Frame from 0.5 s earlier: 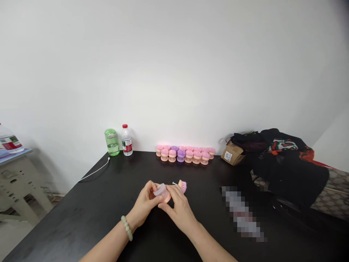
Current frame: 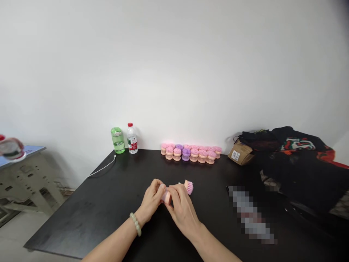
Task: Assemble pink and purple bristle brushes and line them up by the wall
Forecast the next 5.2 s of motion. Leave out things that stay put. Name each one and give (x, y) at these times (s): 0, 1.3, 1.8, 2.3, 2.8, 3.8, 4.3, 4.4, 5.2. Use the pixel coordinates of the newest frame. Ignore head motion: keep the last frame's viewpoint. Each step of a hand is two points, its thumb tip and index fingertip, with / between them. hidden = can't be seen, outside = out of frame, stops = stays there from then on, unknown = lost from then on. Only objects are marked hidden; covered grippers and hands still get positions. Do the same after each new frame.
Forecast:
pink bristle brush head: (188, 187) (131, 160) stops
clear plastic brush body: (164, 195) (125, 164) (123, 160) stops
peach brush base cap: (168, 198) (136, 163) (132, 165) stops
pink bristle brush head: (212, 155) (212, 155) (212, 155) (210, 152) (210, 157) (167, 188) (167, 186) (167, 188) (172, 180)
clear plastic brush body: hidden hidden hidden hidden (209, 161) (157, 190) (160, 189) (159, 190) (151, 177)
peach brush base cap: (210, 162) (210, 162) (210, 162) (209, 163) (208, 165) (154, 192) (156, 193) (156, 193) (153, 186)
left hand: (165, 184)/(163, 191) (129, 164)/(129, 159) (123, 164)/(125, 155) (135, 186)/(137, 172) unknown
right hand: (170, 198)/(164, 193) (134, 166)/(138, 164) (131, 169)/(135, 162) (205, 152)/(207, 147) (206, 155)/(211, 152) (163, 197)/(163, 179) (165, 194)/(164, 181) (165, 197)/(164, 180) (169, 185)/(171, 175)

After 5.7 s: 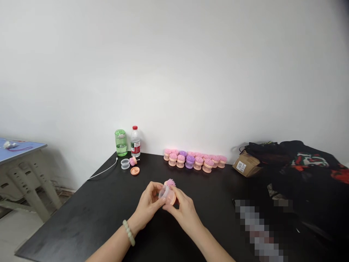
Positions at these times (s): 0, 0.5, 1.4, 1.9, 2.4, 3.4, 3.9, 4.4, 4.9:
pink bristle brush head: (170, 183) (170, 183) (159, 189) (126, 177) (122, 170) (128, 168) stops
clear plastic brush body: (165, 193) (149, 185) (128, 179) (118, 177) (114, 173) stops
peach brush base cap: (171, 197) (193, 192) (177, 209) (130, 184) (121, 178) stops
pink bristle brush head: (209, 163) (209, 163) (209, 163) (209, 163) (209, 163) (209, 162) (169, 182) (164, 192) (166, 195)
clear plastic brush body: hidden hidden hidden hidden hidden hidden (165, 188) (157, 194) (157, 197)
peach brush base cap: (207, 170) (207, 170) (207, 170) (207, 170) (207, 170) (180, 182) (161, 190) (152, 195) (153, 198)
left hand: (168, 197)/(163, 192) (149, 178)/(153, 190) (156, 188)/(159, 189) (125, 179)/(125, 174) (116, 169)/(120, 164) (139, 189)/(141, 178) (160, 194)/(159, 179) (160, 198)/(157, 191) (161, 201)/(158, 196)
right hand: (165, 204)/(166, 186) (187, 197)/(186, 189) (178, 210)/(170, 202) (130, 189)/(128, 180) (120, 188)/(122, 169) (207, 158)/(211, 157) (164, 187)/(173, 175) (157, 198)/(164, 185) (160, 204)/(162, 185)

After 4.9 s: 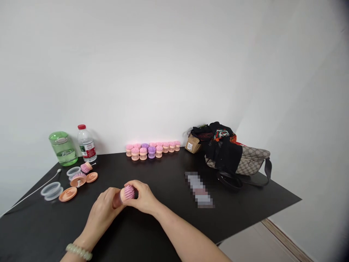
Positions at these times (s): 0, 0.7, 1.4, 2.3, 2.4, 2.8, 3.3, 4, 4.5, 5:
pink bristle brush head: (128, 194) (128, 193) (144, 184) hidden hidden hidden (138, 184) (107, 197) (51, 212) (52, 208)
clear plastic brush body: (119, 199) (121, 198) (112, 198) (121, 199) (121, 198) (120, 199) (113, 195) hidden hidden (23, 219)
peach brush base cap: (116, 202) (117, 202) (118, 204) (126, 200) (127, 198) (125, 201) (149, 172) (119, 196) (66, 214) (67, 210)
left hand: (123, 201)/(120, 197) (125, 202)/(121, 199) (115, 206)/(115, 190) (125, 206)/(121, 196) (125, 206)/(121, 196) (123, 193)/(119, 201) (117, 196)/(115, 190) (99, 215)/(111, 190) (32, 229)/(59, 200) (64, 207)/(69, 191)
right hand: (121, 205)/(123, 185) (123, 206)/(124, 186) (141, 189)/(139, 177) (122, 211)/(122, 186) (123, 209)/(123, 186) (126, 205)/(122, 194) (147, 176)/(150, 170) (123, 201)/(117, 192) (69, 221)/(66, 209) (119, 194)/(113, 186)

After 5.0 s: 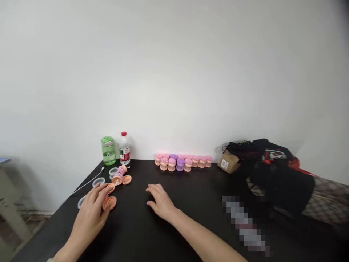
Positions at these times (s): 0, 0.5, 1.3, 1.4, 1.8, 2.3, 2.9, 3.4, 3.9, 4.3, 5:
pink bristle brush head: (189, 162) (188, 162) (166, 199) (167, 201) (169, 202) (170, 202) (172, 203) (182, 206) (180, 194) stops
clear plastic brush body: hidden hidden (158, 203) (159, 205) (161, 206) (162, 206) (163, 208) (157, 215) (156, 197) (161, 202) (153, 197)
peach brush base cap: (188, 169) (187, 169) (154, 206) (154, 206) (156, 210) (157, 210) (157, 210) (149, 218) (158, 205) (166, 205) (171, 202)
left hand: (108, 201)/(113, 187) (158, 202)/(164, 191) (159, 210)/(161, 198) (158, 208)/(161, 199) (160, 210)/(162, 200) (159, 210)/(163, 200) (162, 215)/(162, 196) (156, 200)/(167, 213) (156, 202)/(157, 191) (167, 207)/(162, 207) (153, 194)/(154, 189)
right hand: (149, 201)/(145, 191) (187, 164)/(188, 158) (163, 202)/(164, 191) (165, 199)/(165, 194) (165, 210)/(168, 188) (167, 208)/(168, 192) (168, 213)/(167, 197) (177, 211)/(176, 203) (176, 198)/(176, 185) (163, 211)/(164, 201) (171, 207)/(169, 194)

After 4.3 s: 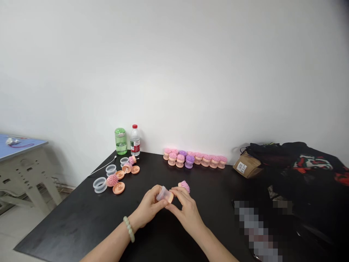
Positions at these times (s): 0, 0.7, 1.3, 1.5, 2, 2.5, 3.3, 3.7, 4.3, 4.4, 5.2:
pink bristle brush head: (184, 187) (184, 187) (178, 194) (179, 194) (157, 186) (139, 175) stops
clear plastic brush body: (163, 194) (157, 188) (155, 195) (157, 193) hidden hidden hidden (124, 177) stops
peach brush base cap: (170, 197) (175, 195) (162, 207) (163, 208) (143, 185) (135, 182) stops
purple bristle brush head: (190, 159) (190, 159) (190, 159) (190, 159) (190, 159) (190, 159) (188, 166) (175, 184) (177, 191) (177, 192) (178, 188)
clear plastic brush body: hidden hidden hidden hidden hidden hidden (185, 168) (167, 185) (169, 192) (170, 193) (168, 188)
purple brush base cap: (189, 166) (189, 166) (189, 166) (189, 166) (189, 166) (189, 166) (184, 170) (162, 185) (164, 193) (164, 194) (162, 188)
left hand: (170, 199)/(165, 199) (157, 185)/(159, 181) (159, 207)/(165, 185) (166, 222)/(171, 201) (138, 187)/(146, 184) (130, 181)/(138, 172) (140, 182)/(144, 172) (163, 189)/(165, 175) (168, 194)/(170, 186) (169, 195)/(171, 187) (169, 192)/(167, 184)
right hand: (167, 203)/(168, 193) (174, 200)/(174, 188) (171, 205)/(171, 186) (177, 206)/(175, 184) (160, 191)/(155, 180) (146, 172)/(147, 166) (186, 170)/(187, 165) (171, 187)/(177, 176) (173, 187)/(173, 184) (174, 187)/(172, 186) (172, 194)/(174, 179)

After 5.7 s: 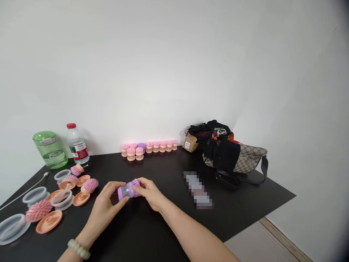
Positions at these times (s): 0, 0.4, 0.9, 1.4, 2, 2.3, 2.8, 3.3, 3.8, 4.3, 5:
purple bristle brush head: (134, 188) (135, 187) (134, 190) (131, 196) (138, 186) (131, 185) (131, 185) (131, 185) (131, 185) (124, 192) (103, 179)
clear plastic brush body: (126, 191) (127, 191) (126, 197) (122, 207) (113, 186) (112, 190) (121, 195) (120, 195) (110, 194) hidden hidden
purple brush base cap: (121, 194) (121, 194) (121, 200) (116, 215) (116, 194) (116, 198) (128, 197) (128, 196) (151, 174) (137, 192) (116, 191)
left hand: (128, 194)/(126, 186) (128, 195)/(127, 187) (130, 197)/(130, 191) (126, 199)/(127, 203) (113, 190)/(117, 178) (118, 197)/(115, 186) (127, 195)/(119, 195) (126, 192)/(121, 193) (113, 202)/(114, 186) (122, 205)/(128, 182) (105, 192)/(114, 173)
right hand: (131, 189)/(132, 181) (130, 192)/(133, 179) (129, 200)/(132, 183) (128, 213)/(127, 186) (137, 195)/(137, 178) (129, 199)/(130, 184) (129, 201)/(125, 190) (129, 200)/(125, 189) (147, 178)/(149, 171) (137, 195)/(128, 181) (114, 192)/(112, 174)

